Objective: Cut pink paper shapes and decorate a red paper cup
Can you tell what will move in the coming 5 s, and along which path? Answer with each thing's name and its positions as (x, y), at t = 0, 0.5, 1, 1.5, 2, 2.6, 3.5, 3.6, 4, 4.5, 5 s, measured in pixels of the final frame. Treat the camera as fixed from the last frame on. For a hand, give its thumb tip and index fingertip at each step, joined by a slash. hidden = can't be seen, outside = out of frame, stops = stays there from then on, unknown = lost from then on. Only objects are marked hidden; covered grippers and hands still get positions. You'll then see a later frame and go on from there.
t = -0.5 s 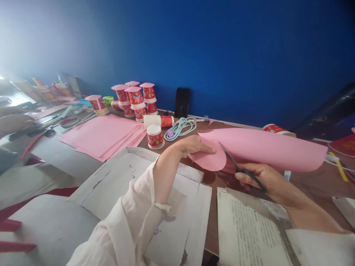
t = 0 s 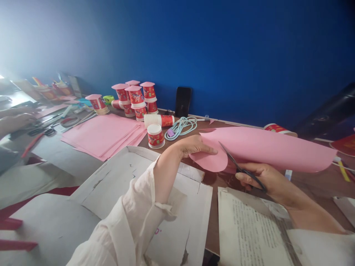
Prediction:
black-handled scissors: (238, 168) (238, 168) (239, 169) (240, 169) (240, 169) (240, 170) (241, 171) (241, 171) (242, 172) (242, 174) (242, 175)
large pink paper sheet: (269, 149) (271, 148) (271, 148) (272, 147) (270, 143) (269, 142) (267, 141) (267, 141) (267, 142) (266, 141) (264, 141)
left hand: (220, 154)/(216, 151) (221, 154)/(215, 152) (219, 155)/(215, 153) (219, 155)/(214, 153) (220, 157)/(212, 153) (218, 154)/(202, 151) (217, 158)/(211, 152) (217, 158)/(211, 152) (216, 159)/(208, 153) unknown
right hand: (234, 177)/(233, 178) (234, 177)/(237, 182) (235, 176)/(234, 180) (236, 179)/(239, 182) (237, 177)/(234, 179) (236, 177)/(228, 173) (239, 176)/(229, 172) (239, 176)/(229, 171) (240, 177)/(228, 172) stops

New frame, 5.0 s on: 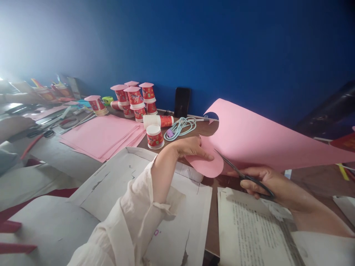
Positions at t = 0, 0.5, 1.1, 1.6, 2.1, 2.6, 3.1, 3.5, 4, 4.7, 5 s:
black-handled scissors: (241, 175) (240, 175) (240, 177) (241, 177) (241, 178) (240, 170) (247, 161) (242, 162) (245, 157) (240, 161) (244, 159)
large pink paper sheet: (263, 140) (266, 146) (258, 145) (250, 144) (248, 143) (264, 136) (264, 149) (256, 149) (243, 145) (237, 147) (238, 149)
round pink paper cutout: (210, 162) (210, 164) (209, 164) (208, 165) (208, 165) (215, 155) (232, 138) (230, 139) (223, 134) (218, 124) (224, 128)
left hand: (216, 160)/(207, 157) (215, 162)/(206, 157) (214, 163)/(205, 158) (212, 165)/(204, 157) (211, 165)/(205, 157) (218, 149)/(214, 146) (218, 132)/(216, 140) (230, 142)/(222, 147) (223, 137)/(218, 136) (219, 126)/(217, 122) (228, 130)/(224, 130)
right hand: (238, 182)/(227, 174) (237, 183)/(226, 176) (241, 184)/(227, 180) (241, 189)/(227, 182) (241, 182)/(227, 180) (233, 172)/(227, 173) (235, 154)/(236, 166) (230, 158)/(226, 159) (239, 159)/(230, 154) (239, 165)/(226, 159) (244, 162)/(228, 156)

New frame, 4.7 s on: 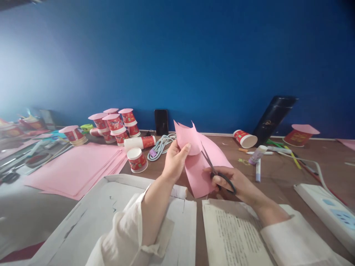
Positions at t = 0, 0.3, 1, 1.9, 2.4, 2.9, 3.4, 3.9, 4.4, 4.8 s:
black-handled scissors: (214, 171) (217, 168) (222, 166) (226, 164) (225, 164) (225, 164) (223, 167) stops
large pink paper sheet: (208, 160) (209, 161) (214, 156) (239, 140) (235, 140) (234, 143) (232, 147) (233, 140) stops
round pink paper cutout: (190, 141) (195, 144) (199, 148) (205, 150) (204, 150) (204, 150) (201, 152) stops
left hand: (190, 143)/(190, 139) (197, 146)/(196, 145) (203, 150)/(198, 151) (206, 152)/(202, 152) (203, 152)/(200, 151) (201, 153)/(197, 158) (199, 155)/(194, 159) stops
right hand: (212, 176)/(204, 171) (215, 172)/(206, 167) (221, 172)/(210, 167) (220, 172)/(215, 164) (217, 170)/(213, 160) (217, 171)/(212, 161) (216, 173)/(211, 164) (214, 174)/(211, 164) (216, 173)/(214, 167) (216, 172)/(215, 170)

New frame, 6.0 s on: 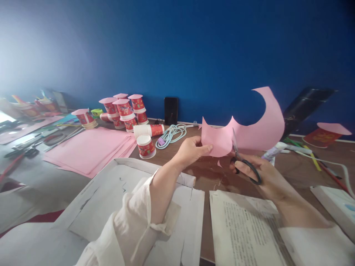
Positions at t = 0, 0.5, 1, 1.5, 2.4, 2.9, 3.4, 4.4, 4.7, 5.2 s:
large pink paper sheet: (265, 129) (244, 143) (267, 134) (272, 130) (273, 131) (273, 132) (272, 134) (273, 135) (273, 134) (245, 141)
left hand: (212, 147)/(209, 146) (208, 141)/(206, 141) (213, 142)/(211, 143) (214, 142)/(212, 143) (213, 144)/(212, 144) (214, 144)/(212, 144) (214, 145)/(212, 146) (214, 144)/(210, 145) (213, 143)/(210, 145) (212, 147)/(207, 148)
right hand: (232, 162)/(228, 162) (232, 163)/(230, 171) (230, 162)/(230, 166) (230, 161)/(229, 164) (229, 160)/(229, 163) (229, 161)/(228, 163) (229, 161)/(229, 163) (230, 161)/(229, 164) (230, 161)/(230, 167) (230, 162)/(231, 168)

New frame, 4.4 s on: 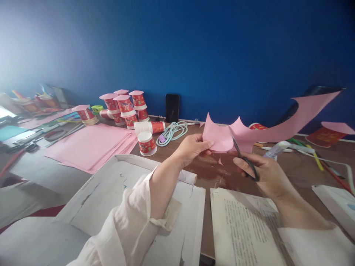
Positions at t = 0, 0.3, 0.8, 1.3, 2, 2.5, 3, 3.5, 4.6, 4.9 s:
large pink paper sheet: (277, 133) (278, 131) (248, 139) (251, 138) (253, 139) (253, 139) (253, 139) (253, 140) (261, 141) (258, 141)

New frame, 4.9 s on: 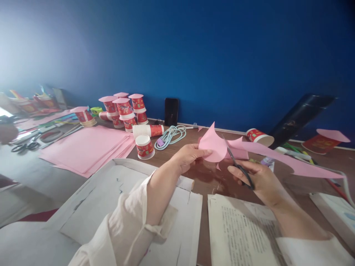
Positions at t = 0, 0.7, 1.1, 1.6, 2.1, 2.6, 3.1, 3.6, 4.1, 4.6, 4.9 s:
black-handled scissors: (236, 164) (235, 163) (235, 164) (235, 164) (235, 164) (235, 164) (236, 163) (229, 163) (224, 161) (222, 163) (211, 154)
large pink paper sheet: (255, 148) (254, 148) (254, 147) (253, 147) (251, 145) (249, 145) (242, 144) (223, 140) stops
round pink paper cutout: (214, 146) (213, 146) (212, 146) (212, 145) (211, 144) (210, 144) (210, 144) (203, 141) (202, 139) (199, 135) (197, 133)
left hand: (215, 151)/(210, 153) (215, 151)/(209, 154) (214, 150)/(205, 155) (213, 149)/(206, 153) (211, 148)/(207, 150) (211, 147)/(207, 149) (211, 147)/(207, 149) (206, 147)/(203, 145) (200, 140)/(197, 141) (198, 139)/(195, 138) (196, 134)/(193, 135)
right hand: (226, 168)/(225, 169) (227, 168)/(225, 168) (227, 167)/(227, 169) (227, 166)/(225, 167) (228, 167)/(224, 164) (227, 167)/(224, 163) (229, 167)/(225, 163) (220, 163)/(217, 165) (222, 162)/(214, 163) (215, 163)/(210, 161) (204, 154)/(202, 152)

